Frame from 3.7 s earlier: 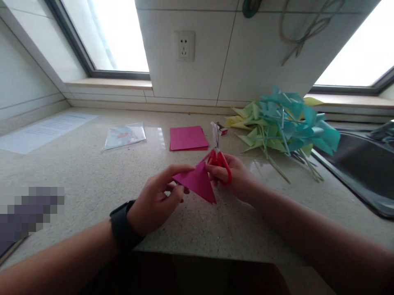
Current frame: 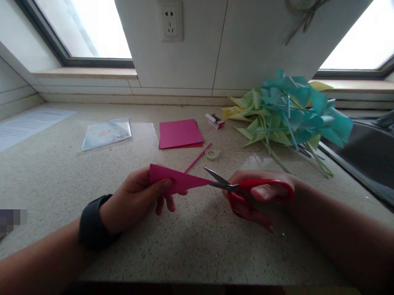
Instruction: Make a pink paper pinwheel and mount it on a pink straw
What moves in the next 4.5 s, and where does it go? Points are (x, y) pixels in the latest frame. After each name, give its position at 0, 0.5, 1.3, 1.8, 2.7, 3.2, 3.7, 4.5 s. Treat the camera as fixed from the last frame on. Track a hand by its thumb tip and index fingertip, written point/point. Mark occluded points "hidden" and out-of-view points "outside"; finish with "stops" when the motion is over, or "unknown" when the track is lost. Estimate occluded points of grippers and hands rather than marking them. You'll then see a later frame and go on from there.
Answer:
folded pink paper triangle: (174, 179) (174, 182) (173, 181) (173, 181) (175, 184) (180, 189) (181, 190) (187, 196)
red-handled scissors: (239, 189) (237, 190) (234, 188) (233, 188) (234, 188) (231, 194) (230, 196) (228, 200)
left hand: (176, 182)/(178, 185) (180, 186)/(180, 189) (174, 184)/(177, 187) (174, 183)/(177, 189) (173, 186)/(180, 191) (176, 193)/(185, 194) (178, 192)/(187, 195) (180, 200)/(189, 203)
right hand: (253, 192)/(255, 222) (249, 196)/(248, 220) (246, 193)/(251, 211) (245, 195)/(253, 210) (246, 196)/(254, 213) (244, 201)/(253, 218) (244, 211)/(252, 217) (240, 215)/(245, 221)

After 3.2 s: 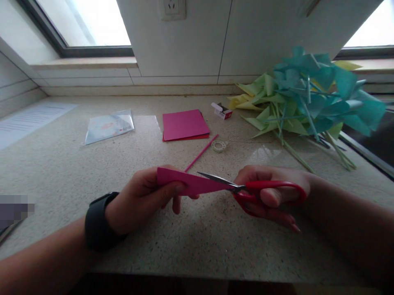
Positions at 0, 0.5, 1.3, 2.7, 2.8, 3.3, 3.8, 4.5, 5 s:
folded pink paper triangle: (187, 183) (188, 184) (195, 190) (201, 202) (202, 202) (201, 202) (201, 198) stops
red-handled scissors: (244, 188) (243, 190) (240, 194) (238, 200) stops
left hand: (182, 187)/(193, 188) (185, 186)/(194, 190) (187, 195)/(197, 198) (194, 203)/(203, 210) (195, 204)/(204, 211) (193, 204)/(201, 209) (190, 201)/(197, 206) stops
right hand: (261, 197)/(269, 214) (261, 208)/(267, 213) (257, 212)/(259, 218) (254, 225)/(248, 225) (256, 225)/(250, 225) (252, 228)/(244, 226) (254, 234)/(248, 225) (254, 230)/(249, 223) (249, 237)/(247, 224)

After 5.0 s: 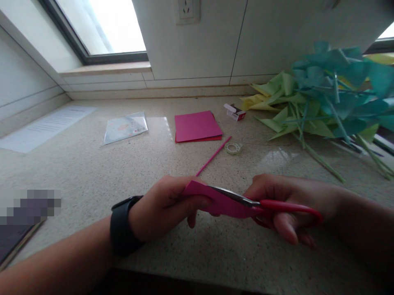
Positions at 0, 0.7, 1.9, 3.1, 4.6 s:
folded pink paper triangle: (219, 202) (222, 194) (210, 186) (227, 212) (211, 192)
red-handled scissors: (260, 205) (263, 204) (268, 146) (254, 159) (318, 192)
left hand: (209, 202)/(216, 208) (194, 183)/(218, 180) (203, 199)/(201, 166) (204, 211)/(214, 214) (205, 195)/(206, 191)
right hand: (277, 249)/(270, 233) (286, 248)/(276, 215) (245, 173)/(246, 162) (250, 183)/(248, 184) outside/(356, 240)

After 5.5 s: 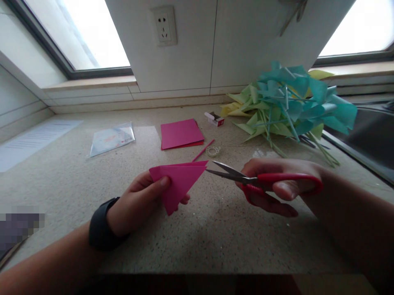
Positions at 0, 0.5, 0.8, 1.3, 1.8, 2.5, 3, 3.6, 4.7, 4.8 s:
folded pink paper triangle: (176, 182) (176, 181) (175, 180) (175, 179) (176, 181) (176, 181) (174, 184) (179, 190) (183, 198) (183, 198)
red-handled scissors: (254, 181) (248, 179) (249, 179) (249, 178) (250, 179) (249, 180) (250, 185) (251, 193) (247, 198) (247, 198)
left hand: (168, 179)/(179, 183) (171, 178)/(179, 185) (171, 177)/(179, 183) (171, 176)/(178, 182) (171, 179)/(178, 182) (171, 178)/(176, 181) (173, 186)/(187, 188) (176, 190)/(190, 195) (180, 201)/(194, 202) (180, 201)/(194, 202)
right hand: (280, 195)/(274, 208) (270, 190)/(269, 210) (273, 193)/(275, 211) (270, 194)/(273, 209) (271, 193)/(272, 210) (267, 192)/(271, 209) (275, 200)/(270, 209) (277, 212)/(270, 214) (275, 221)/(266, 215) (277, 221)/(267, 215)

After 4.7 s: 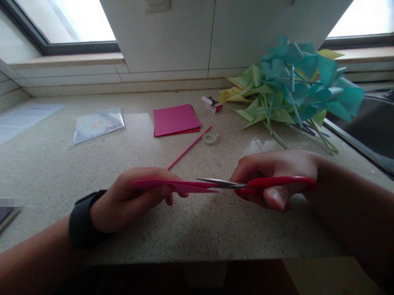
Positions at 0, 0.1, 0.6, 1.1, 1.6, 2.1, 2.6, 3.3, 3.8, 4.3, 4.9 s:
folded pink paper triangle: (175, 186) (175, 186) (173, 186) (175, 186) (179, 191) (181, 192) (182, 192) (183, 192) (184, 194) (188, 194) (190, 194)
red-handled scissors: (247, 185) (247, 185) (245, 186) (244, 185) (244, 186) (243, 191) (240, 190) (240, 191) (241, 191) (240, 191) (235, 192)
left hand: (172, 190)/(188, 191) (172, 190)/(188, 190) (171, 191)/(188, 189) (171, 190)/(188, 188) (174, 196)/(190, 194) (177, 196)/(192, 196) (178, 197)/(192, 196) (178, 197)/(191, 197) (176, 199)/(194, 184) (174, 193)/(191, 190) (178, 195)/(199, 189)
right hand: (282, 210)/(266, 203) (284, 211)/(267, 203) (273, 217)/(267, 202) (265, 214)/(266, 199) (281, 210)/(265, 202) (282, 215)/(268, 205) (268, 214)/(262, 205) (267, 217)/(259, 205) (265, 215)/(258, 206) (275, 218)/(258, 206) (261, 221)/(253, 211)

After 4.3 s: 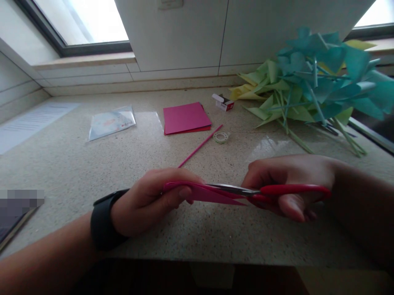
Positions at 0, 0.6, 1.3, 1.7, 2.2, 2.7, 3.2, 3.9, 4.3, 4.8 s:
folded pink paper triangle: (205, 193) (207, 193) (210, 197) (212, 202) (213, 203) (212, 202) (211, 194) (180, 164) stops
red-handled scissors: (259, 193) (254, 193) (256, 196) (255, 198) (255, 201) (252, 199) (256, 194) (274, 166) (269, 166) (269, 167)
left hand: (190, 191)/(207, 189) (195, 194)/(216, 188) (196, 197)/(224, 186) (198, 203)/(227, 190) (200, 206)/(229, 190) (200, 204)/(229, 191) (198, 197)/(222, 183) (176, 146)/(195, 156) stops
right hand: (307, 224)/(279, 209) (290, 226)/(273, 214) (283, 228)/(274, 215) unknown

